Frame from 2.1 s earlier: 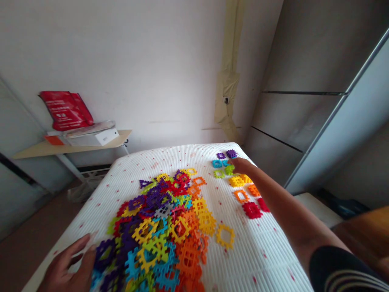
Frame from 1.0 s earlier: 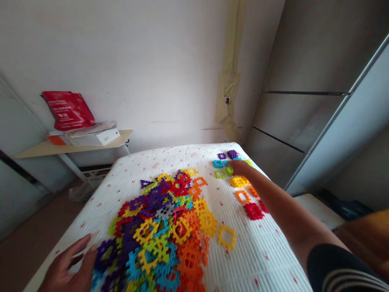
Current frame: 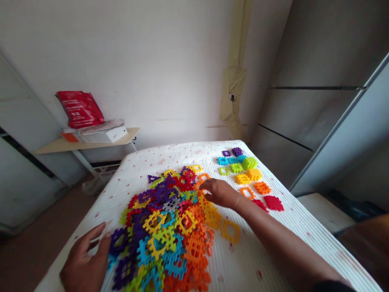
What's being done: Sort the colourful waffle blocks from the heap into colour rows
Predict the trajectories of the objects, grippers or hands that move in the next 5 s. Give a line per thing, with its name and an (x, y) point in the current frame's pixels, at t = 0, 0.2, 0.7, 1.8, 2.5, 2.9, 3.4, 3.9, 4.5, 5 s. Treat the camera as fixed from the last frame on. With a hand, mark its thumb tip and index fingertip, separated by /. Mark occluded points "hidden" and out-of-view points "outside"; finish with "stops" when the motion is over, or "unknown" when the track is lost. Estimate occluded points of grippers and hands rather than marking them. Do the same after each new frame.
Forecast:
lime green triangle block: (193, 196) (193, 196) (194, 197) (215, 173) (202, 181) (208, 176) (206, 183) (207, 184) (208, 176) (208, 175)
right hand: (208, 195)/(199, 192) (197, 199)/(194, 193) (196, 203)/(198, 197) (220, 176)/(218, 175) (207, 188)/(204, 186) (215, 179)/(212, 178) (210, 186)/(208, 181) (213, 185)/(207, 183) (211, 176)/(210, 178) (211, 174)/(211, 176)

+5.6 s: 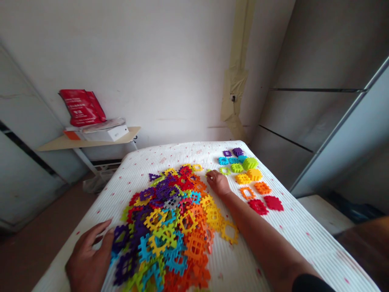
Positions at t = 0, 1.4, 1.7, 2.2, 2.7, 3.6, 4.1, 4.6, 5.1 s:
lime green square waffle block: (190, 193) (190, 187) (195, 181) (201, 181) (205, 187) (205, 187) (235, 163) hidden hidden
right hand: (209, 178)/(206, 177) (197, 187)/(196, 185) (199, 183)/(199, 183) (202, 182)/(204, 185) (212, 190)/(203, 184) (211, 193)/(203, 183) (240, 168)/(233, 158) (242, 168)/(234, 160) (243, 170)/(233, 160)

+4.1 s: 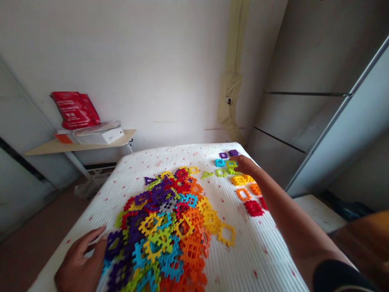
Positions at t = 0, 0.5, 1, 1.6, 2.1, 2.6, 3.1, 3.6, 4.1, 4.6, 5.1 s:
lime green square waffle block: (232, 165) hidden hidden hidden hidden (248, 164) stops
yellow square waffle block: (209, 217) (209, 217) (209, 217) (209, 217) (209, 217) (209, 217) (209, 217) (211, 223) (215, 211) (223, 203) (218, 216)
right hand: (236, 169)/(229, 160) (238, 170)/(230, 162) (239, 172)/(229, 162) (236, 174)/(227, 163) (237, 173)/(227, 164) (231, 183)/(220, 172) (214, 232)/(211, 212) (210, 240)/(208, 215) (220, 222)/(214, 203) (231, 212)/(219, 199) (226, 212)/(221, 201)

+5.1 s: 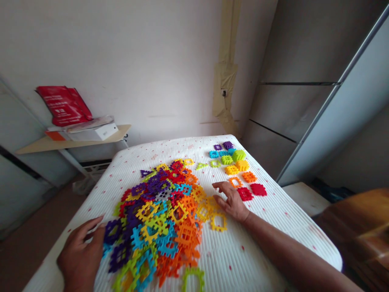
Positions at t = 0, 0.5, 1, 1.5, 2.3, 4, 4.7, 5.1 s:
yellow square waffle block: (210, 203) (210, 203) (210, 203) (210, 203) (210, 203) (210, 203) (213, 203) (215, 191)
right hand: (217, 198)/(213, 188) (214, 210)/(208, 194) (212, 212)/(207, 194) (212, 212)/(207, 195) (242, 177)/(238, 179) (238, 178)/(235, 180) (213, 212)/(209, 200) (214, 198)/(217, 189)

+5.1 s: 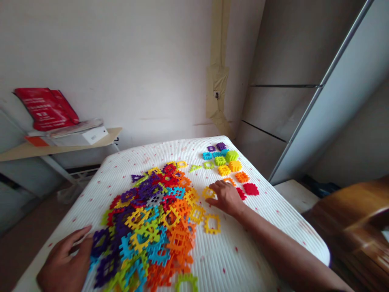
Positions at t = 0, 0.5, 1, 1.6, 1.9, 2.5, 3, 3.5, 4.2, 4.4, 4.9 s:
yellow square waffle block: (208, 193) (213, 194) (213, 191) hidden hidden hidden (235, 165) stops
yellow square waffle block: (191, 195) (191, 195) (191, 195) (191, 195) (191, 195) (191, 195) (191, 195) (193, 197) (225, 166) stops
right hand: (207, 201)/(210, 191) (221, 195)/(212, 189) (219, 194)/(208, 185) (229, 172)/(220, 163) (228, 173)/(220, 163) (223, 173)/(214, 165) (196, 203)/(185, 198) (199, 201)/(186, 193) (231, 170)/(222, 160) (231, 171)/(222, 160) (232, 170)/(221, 163)

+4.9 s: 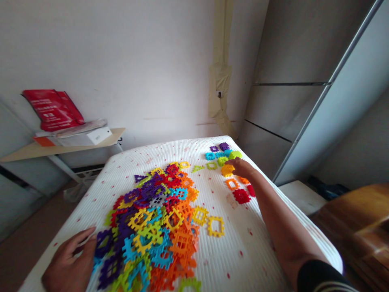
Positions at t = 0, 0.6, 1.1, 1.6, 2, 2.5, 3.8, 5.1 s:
yellow square waffle block: (199, 216) (199, 216) (200, 216) (204, 203) (196, 198) (196, 205) (186, 207) hidden
left hand: (95, 234)/(93, 229) (94, 235)/(93, 230) (95, 235)/(93, 230) (92, 234)/(90, 229) (128, 222)/(130, 213) (185, 211)/(189, 194) (184, 210)/(172, 192) (182, 211)/(182, 203)
right hand: (236, 171)/(225, 164) (234, 170)/(222, 163) (202, 227)/(194, 213) (205, 215)/(198, 198) (200, 209)/(193, 192) (202, 196)/(190, 200) (186, 221)/(181, 199) (232, 172)/(223, 164)

